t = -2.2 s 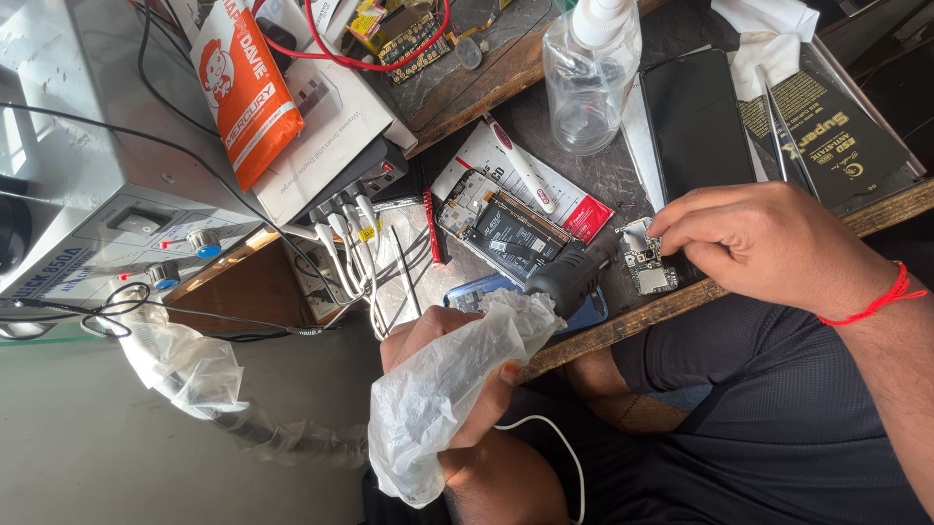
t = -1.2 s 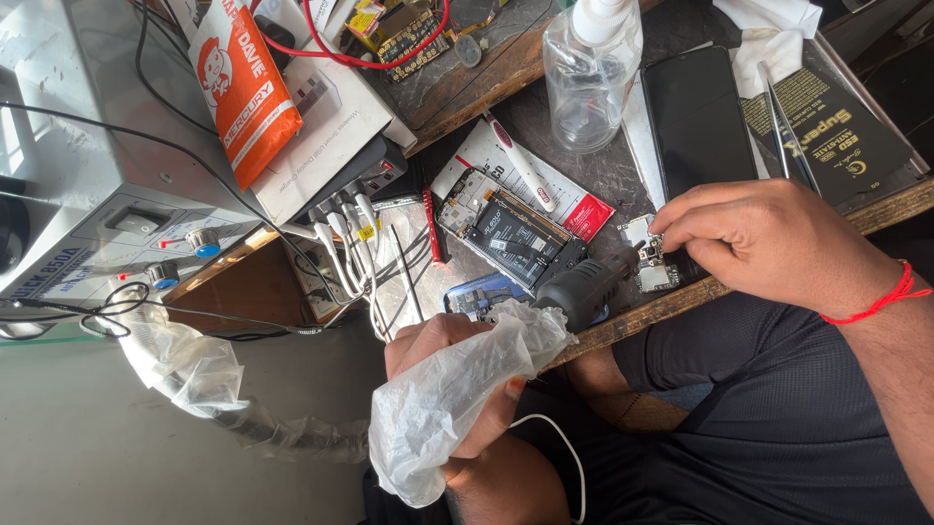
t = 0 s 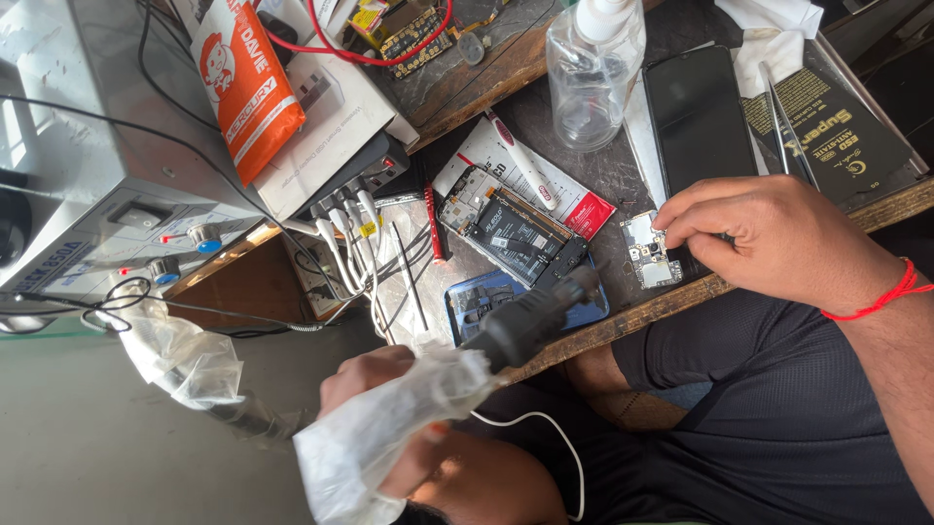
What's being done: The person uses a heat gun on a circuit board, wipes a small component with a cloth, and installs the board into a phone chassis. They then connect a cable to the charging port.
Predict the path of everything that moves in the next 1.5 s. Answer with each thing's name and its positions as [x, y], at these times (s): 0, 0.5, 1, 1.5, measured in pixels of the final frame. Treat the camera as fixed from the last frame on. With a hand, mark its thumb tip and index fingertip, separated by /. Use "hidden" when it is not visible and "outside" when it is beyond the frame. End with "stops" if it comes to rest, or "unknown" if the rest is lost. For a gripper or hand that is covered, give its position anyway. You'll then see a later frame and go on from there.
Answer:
heat gun with plastic-wrapped handle: [464, 367] [253, 328] [138, 214] [75, 255]
small phone circuit board: [651, 251] [780, 263] [749, 243] [694, 226]
left hand: [450, 416]/[421, 369] [258, 408]/[285, 386] [166, 258]/[178, 235] [138, 292]/[194, 266]
right hand: [679, 236]/[670, 244] [814, 246]/[793, 247] [779, 217]/[761, 220] [724, 203]/[703, 202]

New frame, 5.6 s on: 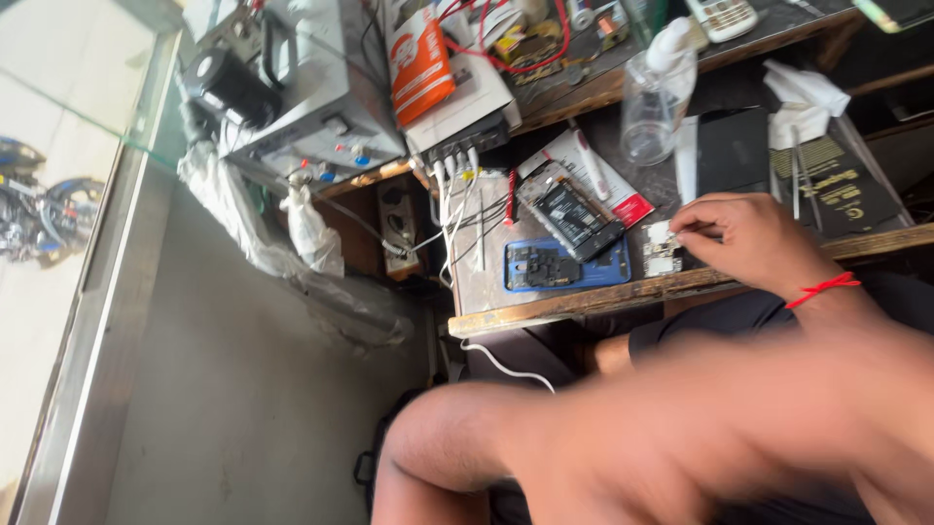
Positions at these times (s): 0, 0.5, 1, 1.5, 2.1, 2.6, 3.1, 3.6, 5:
small phone circuit board: [661, 248] [665, 253] [672, 232] [664, 204] [656, 220] [661, 202] [660, 203] [659, 202] [663, 208]
right hand: [682, 237]/[676, 225] [682, 234]/[680, 225] [688, 228]/[684, 218] [695, 215]/[692, 172] [674, 239]/[668, 186] [673, 229]/[685, 175] [671, 231]/[683, 175] [673, 230]/[680, 174] [679, 215]/[682, 208]

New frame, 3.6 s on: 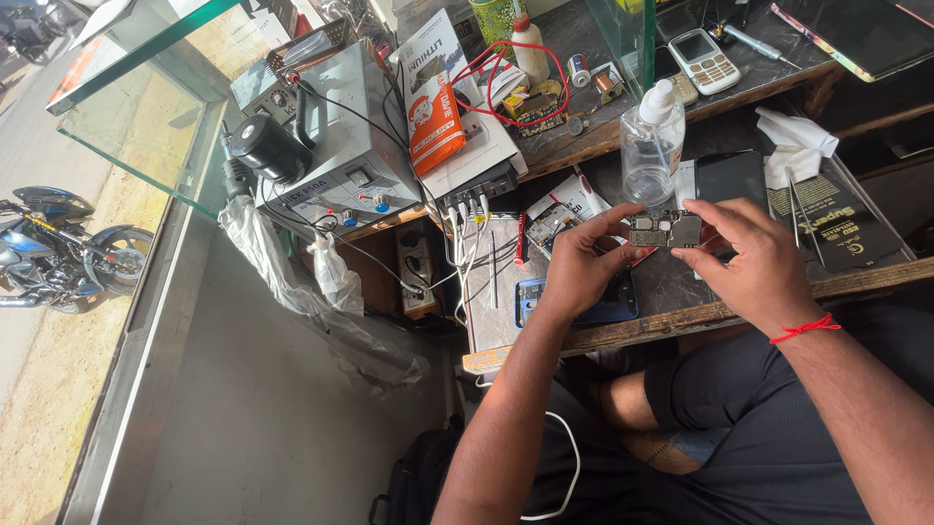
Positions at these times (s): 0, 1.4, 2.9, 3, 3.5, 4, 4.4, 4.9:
small phone circuit board: [664, 229] [669, 235] [669, 230] [669, 230] [675, 233] [677, 276] [664, 233] [655, 227]
left hand: [639, 254]/[639, 206] [631, 239]/[639, 230] [645, 255]/[644, 206] [645, 255]/[644, 206] [647, 262]/[646, 219] [661, 268]/[664, 247] [640, 245]/[634, 214] [634, 238]/[635, 211]
right hand: [678, 255]/[683, 204] [684, 241]/[688, 236] [683, 259]/[689, 206] [683, 258]/[690, 207] [698, 241]/[699, 203] [684, 246]/[690, 224] [677, 253]/[676, 220] [679, 242]/[671, 221]

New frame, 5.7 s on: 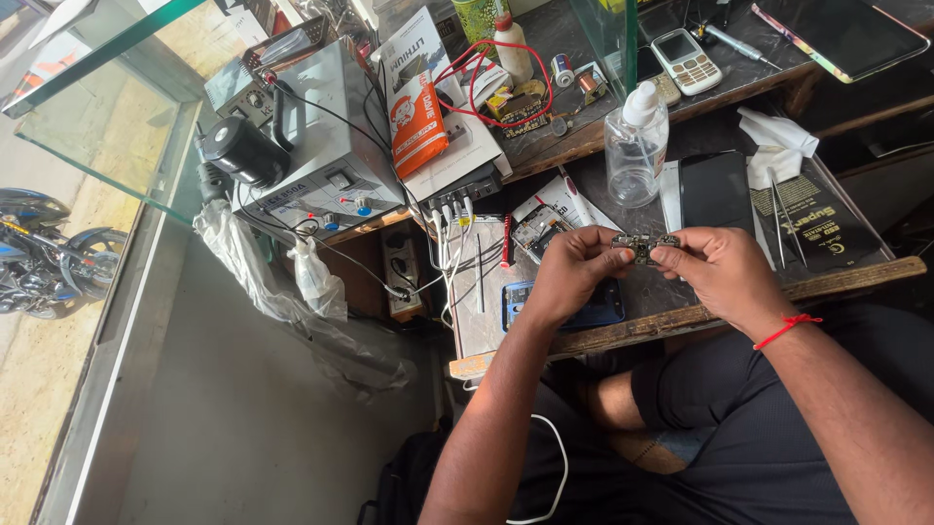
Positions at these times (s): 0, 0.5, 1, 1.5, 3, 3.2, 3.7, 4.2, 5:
small phone circuit board: [645, 246] [641, 246] [632, 248] [673, 234] [658, 233] [659, 235] [650, 237] stops
left hand: [625, 251]/[628, 250] [625, 249]/[626, 251] [613, 238]/[620, 242] [585, 219]/[591, 217] [623, 244]/[627, 233] [623, 246]/[629, 235] [626, 247]/[637, 235] stops
right hand: [656, 253]/[651, 255] [658, 247]/[650, 242] [648, 277]/[646, 228] [687, 269]/[701, 213] [671, 238]/[667, 229] [670, 238]/[666, 231] [664, 242]/[657, 234] stops

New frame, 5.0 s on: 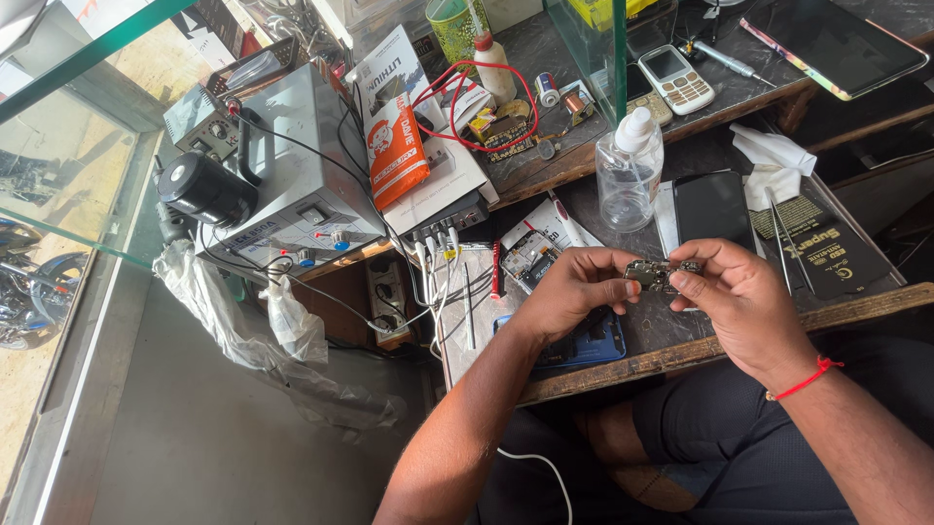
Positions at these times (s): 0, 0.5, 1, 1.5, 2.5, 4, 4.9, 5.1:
small phone circuit board: [661, 273] [650, 264] [657, 259] [650, 261] [539, 203] [544, 193] [666, 185] [659, 206]
open phone chassis with black battery: [531, 260] [531, 260] [531, 260] [531, 260] [531, 260] [591, 297] [736, 274] [732, 271]
left hand: [634, 289]/[648, 273] [625, 269]/[631, 258] [612, 271]/[633, 240] [627, 268]/[636, 232] [517, 205]/[523, 203] [522, 203]/[526, 198] [644, 195]/[638, 195] [639, 207]/[632, 209]
right hand: [675, 279]/[668, 262] [674, 280]/[664, 259] [673, 287]/[671, 242] [667, 288]/[668, 243] [646, 285]/[642, 264] [619, 288]/[613, 282] [731, 275]/[723, 238] [731, 275]/[722, 235]

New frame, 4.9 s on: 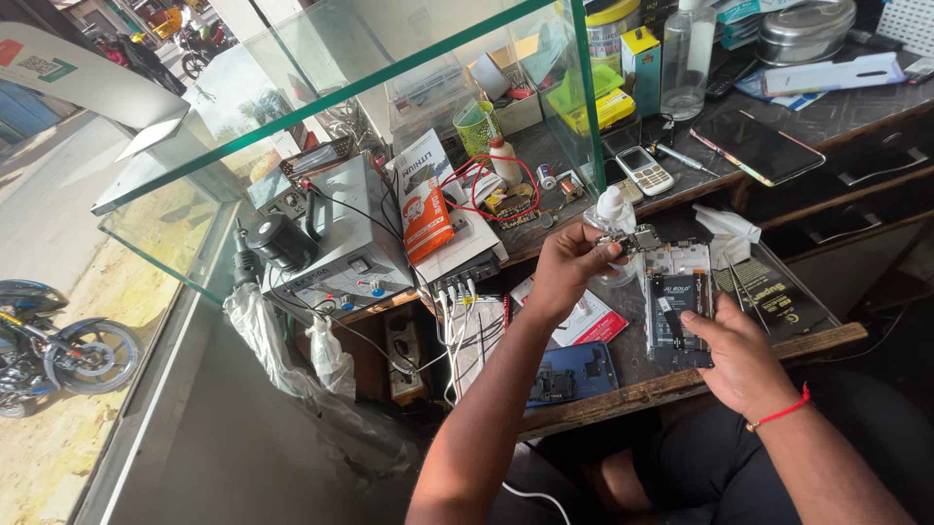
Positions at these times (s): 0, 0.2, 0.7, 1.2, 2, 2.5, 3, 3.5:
small phone circuit board: [630, 242] [627, 260] [616, 252] [620, 253] [626, 260] [631, 259] [632, 259] [646, 279]
open phone chassis with black battery: [680, 303] [676, 300] [665, 305] [661, 309] stops
left hand: [614, 249]/[610, 250] [611, 260]/[607, 263] [603, 256]/[598, 260] [606, 260]/[603, 255] [610, 261]/[615, 266] [616, 263]/[613, 267] [614, 266]/[616, 265] [626, 277]/[633, 253]
right hand: [688, 315]/[680, 287] [687, 315]/[679, 284] [681, 323]/[671, 294] [678, 326]/[668, 296] stops

